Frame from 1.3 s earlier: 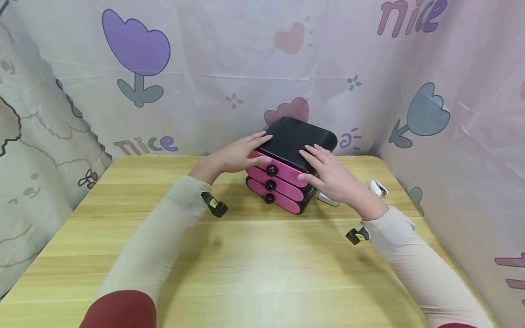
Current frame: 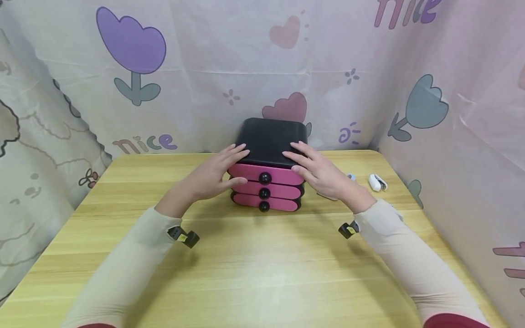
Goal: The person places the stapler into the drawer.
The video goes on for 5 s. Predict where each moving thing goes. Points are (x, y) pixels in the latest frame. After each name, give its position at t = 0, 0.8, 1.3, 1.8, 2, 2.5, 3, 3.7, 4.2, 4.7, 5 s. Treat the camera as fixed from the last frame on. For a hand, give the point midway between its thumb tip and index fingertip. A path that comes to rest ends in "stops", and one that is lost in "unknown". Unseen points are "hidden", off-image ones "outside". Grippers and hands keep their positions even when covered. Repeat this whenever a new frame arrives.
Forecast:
pink drawer with black knob: (265, 175) (262, 179) (261, 178) (261, 178) (261, 178) (261, 178) (260, 180) (261, 185) (262, 190) (262, 194) (263, 199)
left hand: (242, 166) (233, 174) (238, 153) stops
right hand: (283, 161) (279, 163) (280, 169) (273, 185) (269, 185) (256, 187) (253, 186) (256, 202) (257, 214) (255, 224) (260, 238)

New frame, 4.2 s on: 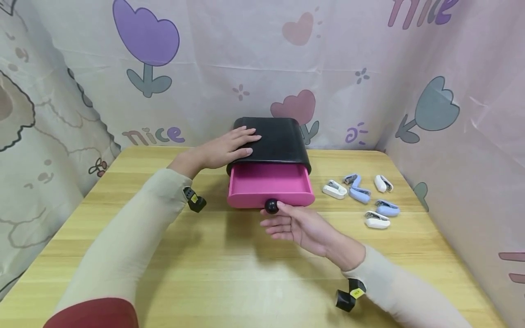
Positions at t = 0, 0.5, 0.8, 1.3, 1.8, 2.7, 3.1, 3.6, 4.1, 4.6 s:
pink drawer with black knob: (271, 186) (270, 190) (271, 194) stops
right hand: (265, 209) (264, 219) (268, 233) (271, 237) (297, 237) (331, 193) (330, 187) stops

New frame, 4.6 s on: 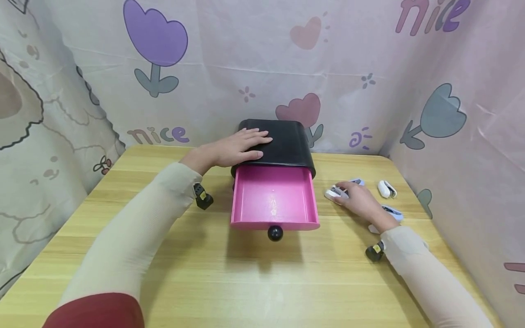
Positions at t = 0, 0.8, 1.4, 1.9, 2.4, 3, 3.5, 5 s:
white mini stapler: (336, 193) (337, 187) (339, 179) (330, 176) (313, 173) (296, 176) (288, 177) (288, 177)
right hand: (331, 191) (330, 186) (332, 179) (324, 176) (305, 173) (288, 179) (287, 182) (343, 185)

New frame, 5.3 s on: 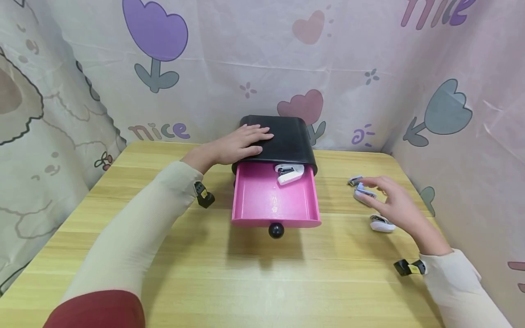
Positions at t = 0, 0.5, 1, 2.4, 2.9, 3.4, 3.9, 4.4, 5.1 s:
white mini stapler: (382, 223) (382, 223) (382, 223) (380, 216) (372, 202) (356, 192) (335, 183) (306, 179) (277, 181)
right hand: (357, 191) (371, 207) (376, 217) (371, 214) (362, 203) (348, 193) (325, 186) (296, 182) (264, 184)

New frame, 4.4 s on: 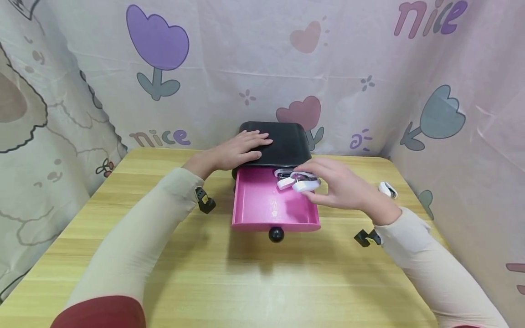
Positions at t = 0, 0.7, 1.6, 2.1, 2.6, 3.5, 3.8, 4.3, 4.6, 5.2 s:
white mini stapler: (305, 182) (277, 184) (260, 186) (256, 180) stops
right hand: (295, 185) (264, 188) (251, 188) (255, 186) (265, 185) (310, 191) (327, 194) (357, 196) (371, 200) (383, 208)

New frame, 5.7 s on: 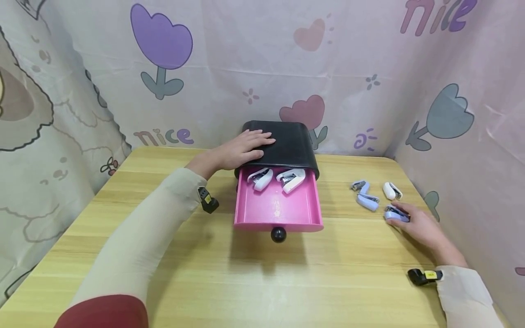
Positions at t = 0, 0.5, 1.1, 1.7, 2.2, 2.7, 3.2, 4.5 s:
light blue mini stapler: (397, 215) (397, 214) (394, 209) (375, 199) (345, 192) (313, 193) (309, 191) (297, 190)
right hand: (387, 212) (388, 211) (385, 205) (366, 199) (333, 195) (303, 195) (296, 195) (291, 196)

